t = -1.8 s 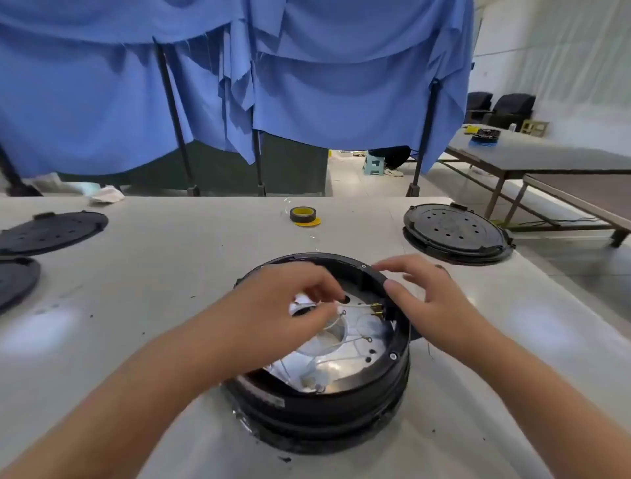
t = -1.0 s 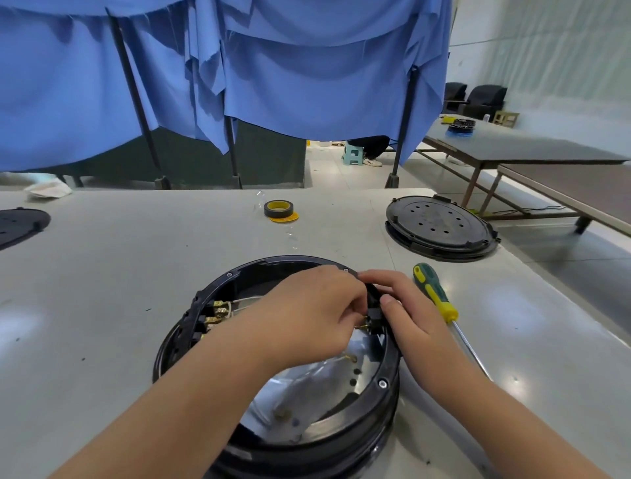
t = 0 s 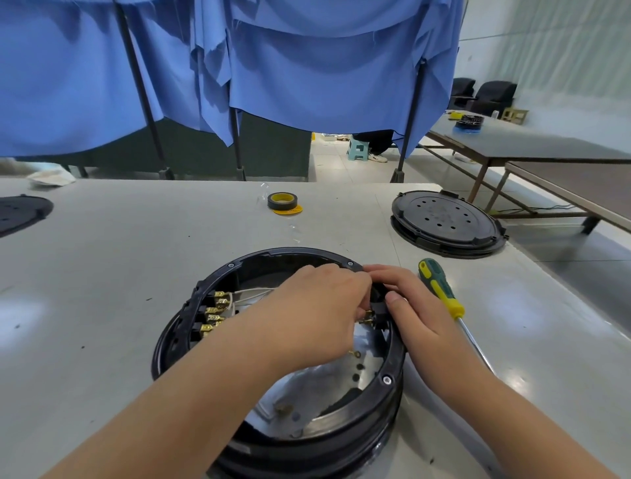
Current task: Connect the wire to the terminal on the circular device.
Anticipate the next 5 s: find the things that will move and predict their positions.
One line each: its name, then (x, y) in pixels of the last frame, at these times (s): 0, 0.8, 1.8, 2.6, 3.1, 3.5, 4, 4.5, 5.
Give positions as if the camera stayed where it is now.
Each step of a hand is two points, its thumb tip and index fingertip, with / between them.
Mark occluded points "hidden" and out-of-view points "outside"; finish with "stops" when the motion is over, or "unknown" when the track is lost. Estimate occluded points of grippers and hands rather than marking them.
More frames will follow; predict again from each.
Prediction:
short white wire with brass terminals: hidden hidden hidden hidden hidden (355, 313) (359, 254) (355, 272) (396, 229)
left hand: (365, 300)/(367, 301) (353, 304)/(370, 292) (351, 301)/(365, 291) (359, 305)/(360, 297) (355, 302)/(358, 295) (355, 306)/(355, 299) (361, 254)/(366, 254) (355, 251)/(350, 251) (377, 326)/(381, 295)
right hand: (390, 295)/(359, 278) (387, 293)/(360, 280) (389, 297)/(358, 289) (389, 302)/(358, 311) (388, 301)/(358, 310) (390, 302)/(358, 313) (386, 300)/(356, 307) (344, 292)/(347, 298) (387, 227)/(383, 227)

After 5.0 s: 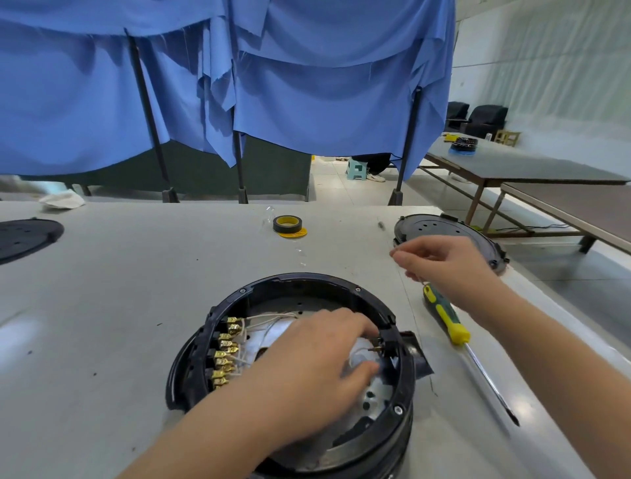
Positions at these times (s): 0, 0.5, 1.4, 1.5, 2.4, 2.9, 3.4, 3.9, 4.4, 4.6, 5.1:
round black device housing: (294, 380) (294, 380) (303, 391) stops
short white wire with brass terminals: (402, 257) (363, 274) (376, 280) stops
short white wire with brass terminals: hidden hidden hidden hidden (368, 341) (368, 341) (351, 337) (349, 339) stops
left hand: (388, 355)/(392, 323) (385, 353)/(390, 323) (372, 323)/(371, 341) (375, 323)/(369, 341) (377, 329)/(373, 348) (373, 330)/(376, 347) (369, 333)/(367, 343) (369, 332)/(372, 347) (368, 332)/(372, 346) (370, 329)/(373, 343) (372, 327)/(371, 345)
right hand: (393, 254)/(390, 254) (369, 270)/(366, 265) (382, 313)/(362, 294) stops

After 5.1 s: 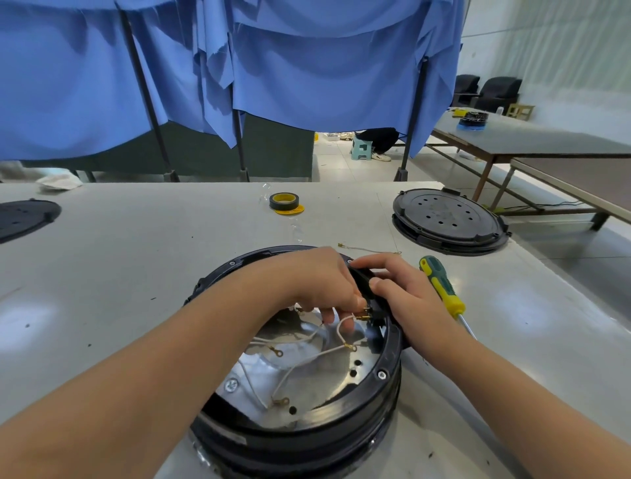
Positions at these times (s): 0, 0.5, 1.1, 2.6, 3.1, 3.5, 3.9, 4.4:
short white wire with brass terminals: (337, 312) (336, 310) (358, 311) hidden hidden hidden hidden hidden
left hand: (362, 298)/(361, 316) (358, 300)/(357, 316) (360, 306)/(355, 328) (355, 301)/(353, 317) stops

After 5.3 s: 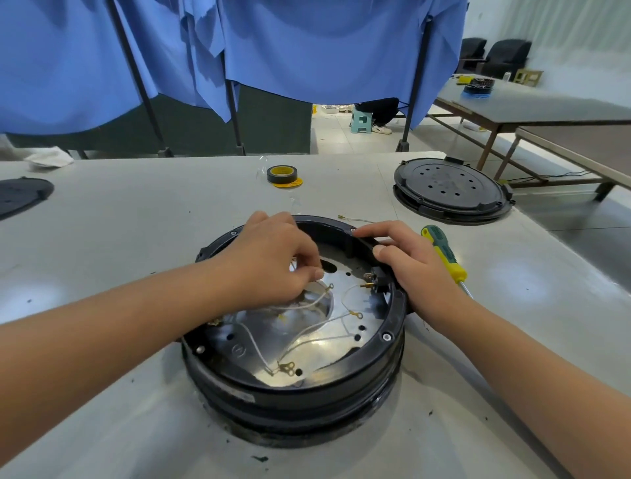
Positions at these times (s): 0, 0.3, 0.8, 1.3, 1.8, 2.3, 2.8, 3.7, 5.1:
round black device housing: (295, 327) (296, 329) (288, 326) (288, 326) (288, 326) (288, 326) (289, 327) (295, 330) (321, 324)
short white wire with brass terminals: (295, 263) (317, 256) (361, 242) (358, 219) (370, 228) (380, 235) hidden hidden hidden
curved white wire with brass connector: (344, 295) (344, 295) (344, 295) (344, 295) (326, 282) (336, 286) (341, 284) (326, 296) (368, 308)
left hand: (330, 267)/(326, 274) (366, 254)/(369, 258) (368, 248)/(371, 238) (352, 214)/(354, 196) (359, 285)/(356, 292) (352, 283)/(368, 289) (372, 285)/(365, 293) (334, 277)/(323, 287) (225, 251)/(246, 230)
right hand: (376, 250)/(354, 234) (376, 250)/(353, 235) (362, 249)/(352, 231) (355, 223)/(352, 221) (370, 229)/(363, 233) (367, 239)/(348, 223) (370, 251)/(349, 227) (368, 246)/(351, 219) (384, 239)/(360, 226)

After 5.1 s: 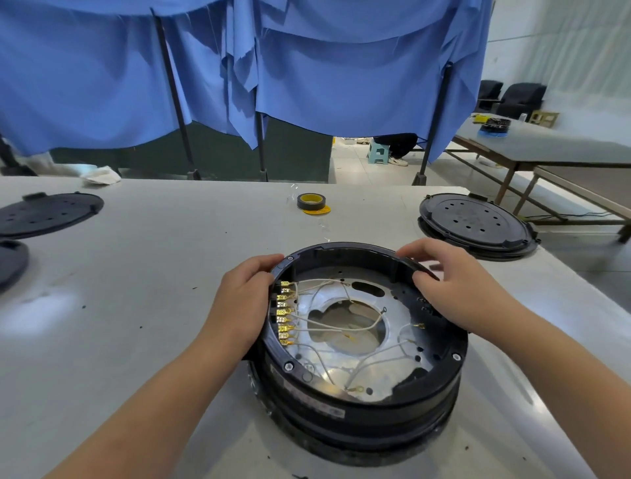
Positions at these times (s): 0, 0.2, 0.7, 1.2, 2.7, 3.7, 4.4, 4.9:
thin white wire with brass ends: (308, 286) (308, 286) hidden hidden (292, 289) (291, 287) (291, 287) (312, 289)
left hand: (265, 272)/(285, 254) (268, 276)/(287, 254) (279, 275)/(298, 254) (274, 275)/(296, 252) (275, 278)/(295, 253) (275, 274)/(300, 255) (275, 275)/(298, 252) (273, 276)/(292, 251)
right hand: (415, 271)/(393, 256) (357, 257)/(344, 248) (286, 290)/(286, 288) (288, 290)/(287, 291) (291, 291)/(290, 293) (290, 289)/(291, 289) (289, 288)/(293, 292) (310, 288)/(312, 288)

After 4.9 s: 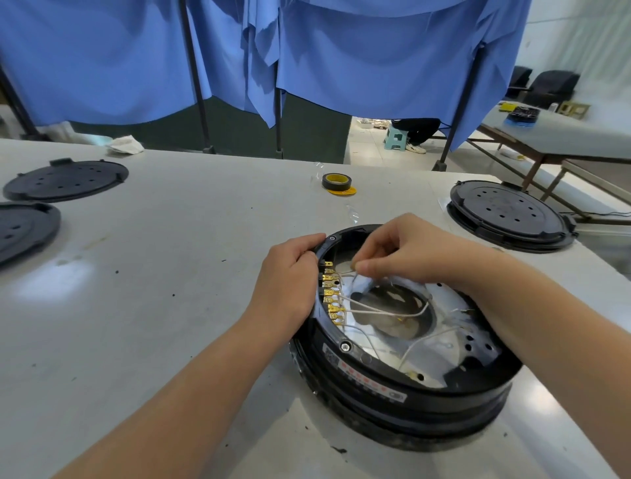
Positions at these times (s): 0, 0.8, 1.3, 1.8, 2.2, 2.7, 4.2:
round black device housing: (405, 335) (406, 332) (411, 323) (409, 325) (404, 339) stops
thin white wire with brass ends: (353, 267) (440, 215) (400, 224) (422, 224) stops
right hand: (347, 266)/(350, 266) (416, 212)/(410, 208) (397, 230)/(399, 228) (399, 206)/(399, 207) (334, 239)/(330, 246) (323, 272)/(324, 273) (330, 265)/(331, 272)

